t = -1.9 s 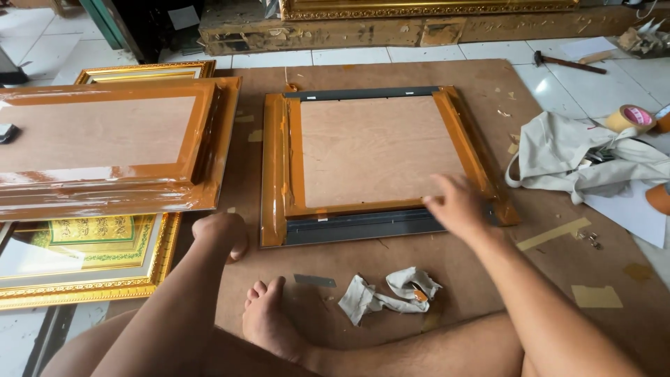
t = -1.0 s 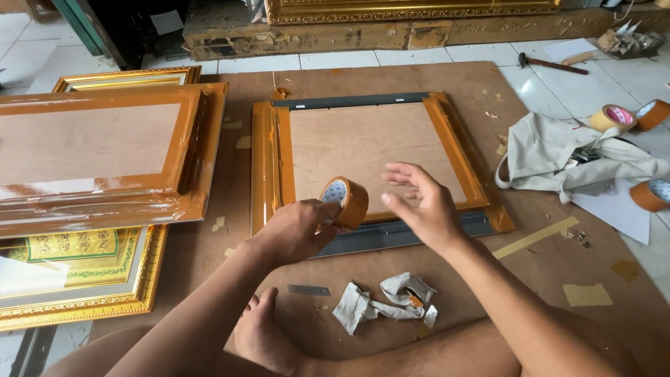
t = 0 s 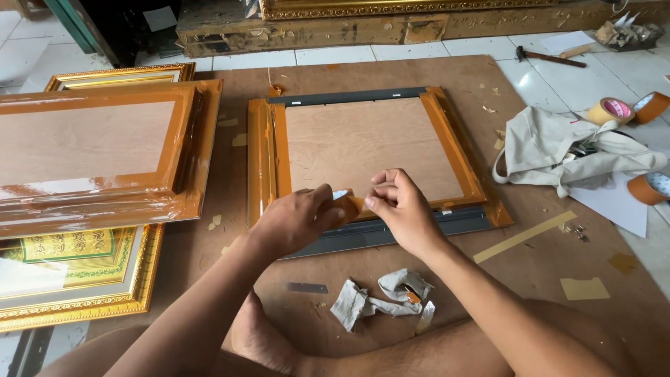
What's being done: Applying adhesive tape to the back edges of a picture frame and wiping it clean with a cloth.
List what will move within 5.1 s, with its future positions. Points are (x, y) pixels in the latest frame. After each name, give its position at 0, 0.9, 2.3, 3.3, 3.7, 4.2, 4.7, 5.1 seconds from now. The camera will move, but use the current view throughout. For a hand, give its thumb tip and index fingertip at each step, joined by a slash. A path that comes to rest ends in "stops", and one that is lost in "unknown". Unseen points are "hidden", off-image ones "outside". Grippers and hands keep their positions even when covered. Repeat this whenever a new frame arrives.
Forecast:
brown packing tape roll: (339, 207) (346, 204) (242, 217) (251, 213) stops
left hand: (334, 210)/(326, 213) (345, 212)/(340, 213) (253, 221)/(253, 193) (258, 221)/(264, 197) stops
right hand: (369, 200)/(371, 183) (363, 199)/(362, 195) (484, 175)/(502, 168) (484, 183)/(507, 173) (483, 185)/(504, 175) (481, 210)/(485, 186) (490, 207)/(486, 185) (489, 192)/(484, 191)

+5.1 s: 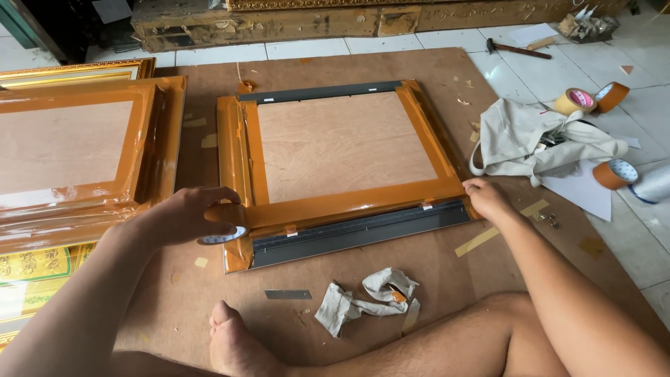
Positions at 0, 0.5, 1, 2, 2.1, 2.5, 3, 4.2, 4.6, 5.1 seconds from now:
brown packing tape roll: (223, 223) (225, 223) (228, 220) (225, 219) (224, 214) (264, 162) (258, 152) (229, 218) hidden hidden
white wiping cloth: (366, 299) (366, 299) (366, 299) (366, 299) (366, 299) (366, 299) (366, 299) (366, 299) (366, 299) (372, 286)
left hand: (230, 230)/(236, 203) (229, 228)/(238, 203) (246, 227)/(243, 206) (237, 226)/(242, 202) (235, 219)/(239, 195) (270, 163)/(252, 123) (247, 143)/(224, 109) (243, 229)/(237, 208) (247, 229)/(242, 214) (244, 231)/(242, 214)
right hand: (466, 187)/(462, 186) (457, 176)/(465, 180) (456, 174)/(464, 179) (441, 178)/(463, 181) (449, 177)/(463, 181) (458, 177)/(460, 185) (454, 177)/(458, 183) (452, 179)/(460, 183) (446, 187)/(462, 173) (391, 274)/(382, 272)

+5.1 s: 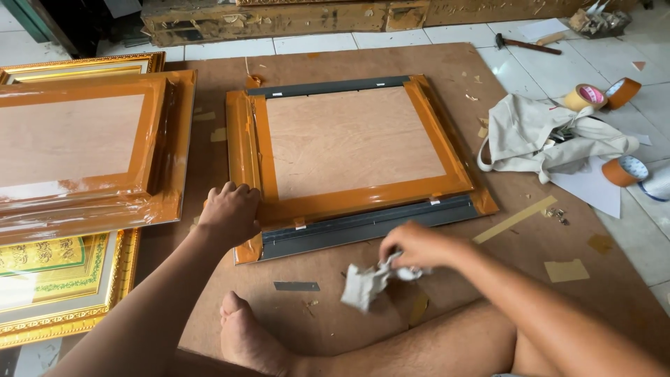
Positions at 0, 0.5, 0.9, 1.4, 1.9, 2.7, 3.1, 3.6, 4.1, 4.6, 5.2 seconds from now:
white wiping cloth: (377, 280) (392, 218) (417, 222) (424, 217) (415, 223) (448, 216) (417, 207) (328, 217) (322, 220) (329, 227) (327, 231)
left hand: (251, 224)/(248, 208) (252, 223)/(250, 206) (252, 223)/(250, 206) (253, 224)/(250, 204) (253, 223)/(251, 203) (254, 223)/(250, 200) (252, 221)/(250, 199) (245, 210)/(252, 201) (252, 216)/(254, 204) (249, 213)/(254, 203) (244, 214)/(255, 204)
right hand: (396, 268)/(387, 266) (397, 198)/(393, 196) (447, 207)/(447, 178) (447, 200)/(448, 170) (425, 211)/(415, 183) (456, 203)/(451, 170) (393, 222)/(372, 188) (284, 219)/(265, 211) (273, 224)/(253, 219) (263, 217)/(253, 217) (290, 246)/(279, 213)

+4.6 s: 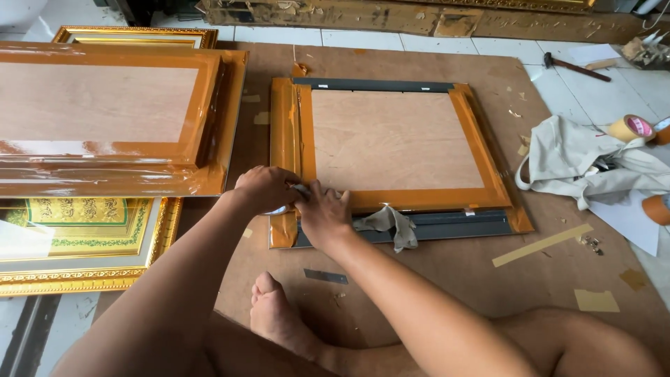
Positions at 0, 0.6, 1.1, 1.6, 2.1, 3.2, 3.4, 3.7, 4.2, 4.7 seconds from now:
white wiping cloth: (372, 220) (368, 223) (486, 225) (482, 208) (345, 218) (436, 242) (446, 230) stops
metal cutter blade: (326, 276) (326, 276) (326, 276) (326, 276) (326, 276) (326, 276) (326, 276) (320, 279) (320, 201) (299, 196)
left hand: (295, 195)/(298, 186) (290, 195)/(299, 186) (294, 192)/(301, 187) (294, 193)/(301, 189) (295, 194)/(301, 189) (298, 194)/(300, 188) (299, 214)/(298, 185) (276, 213)/(280, 185) (273, 218)/(279, 186) (271, 216)/(281, 183)
right hand: (309, 201)/(297, 199) (332, 232)/(324, 198) (501, 214)/(500, 187) (459, 216)/(473, 190) (310, 232)/(303, 199) (423, 209)/(432, 206) (335, 277)/(336, 259) (331, 291)/(329, 281) (317, 218)/(317, 213) (298, 209)/(300, 195)

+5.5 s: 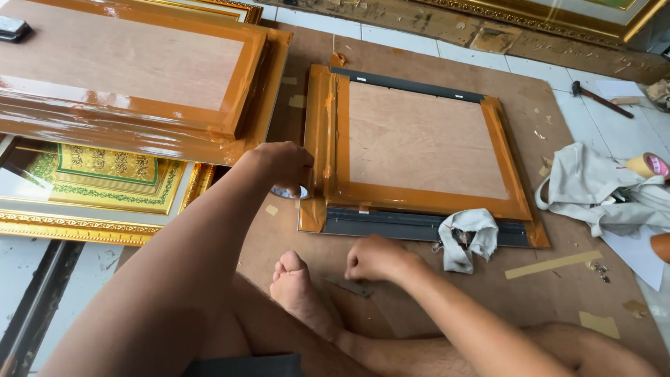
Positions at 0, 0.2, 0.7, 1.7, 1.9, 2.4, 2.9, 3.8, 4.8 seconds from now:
brown packing tape roll: (291, 182) (291, 184) (293, 185) (393, 191) (397, 200) (410, 213) (409, 214) (312, 194) (296, 201)
white wiping cloth: (467, 237) (467, 237) (467, 237) (432, 286) (422, 285) stops
left hand: (295, 201)/(306, 174) (294, 202)/(305, 175) (293, 203)/(305, 176) (387, 210)/(382, 184) (391, 224)/(385, 192) (405, 239)/(404, 212) (416, 242)/(411, 217) (297, 202)/(310, 173) (306, 208)/(309, 183)
right hand: (351, 273)/(351, 275) (338, 200)/(343, 203) (322, 195)/(335, 188) (428, 244)/(420, 249) (425, 241)/(417, 241) (417, 218)/(415, 201) (422, 222)/(425, 215) (519, 194)/(516, 195) (544, 223)/(539, 226)

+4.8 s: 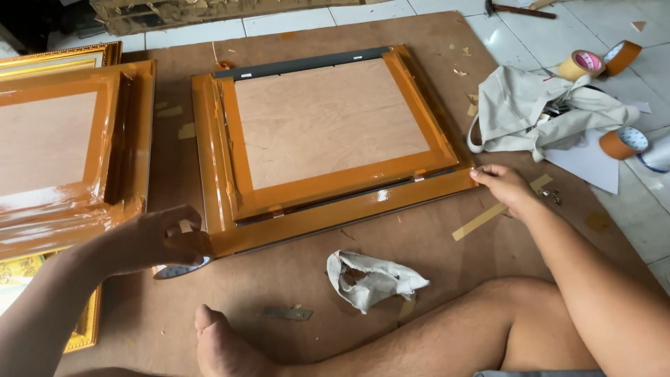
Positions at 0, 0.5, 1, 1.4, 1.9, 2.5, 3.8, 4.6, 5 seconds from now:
brown packing tape roll: (183, 256) (183, 251) (185, 246) (184, 248) (184, 248) (182, 248) (177, 251) (185, 240) (189, 240)
left hand: (196, 261)/(198, 228) (198, 253)/(199, 234) (200, 248)/(200, 230) (199, 248)/(197, 229) (200, 249)/(198, 227) (197, 245)/(196, 228) (164, 233)/(169, 228) (199, 226)/(197, 217) (204, 224)/(199, 221)
right hand: (475, 174)/(474, 177) (463, 171)/(467, 176) (466, 172)/(467, 175) (463, 172)/(465, 174) (461, 172)/(471, 167) (461, 172)/(466, 169) (459, 175)/(476, 164) stops

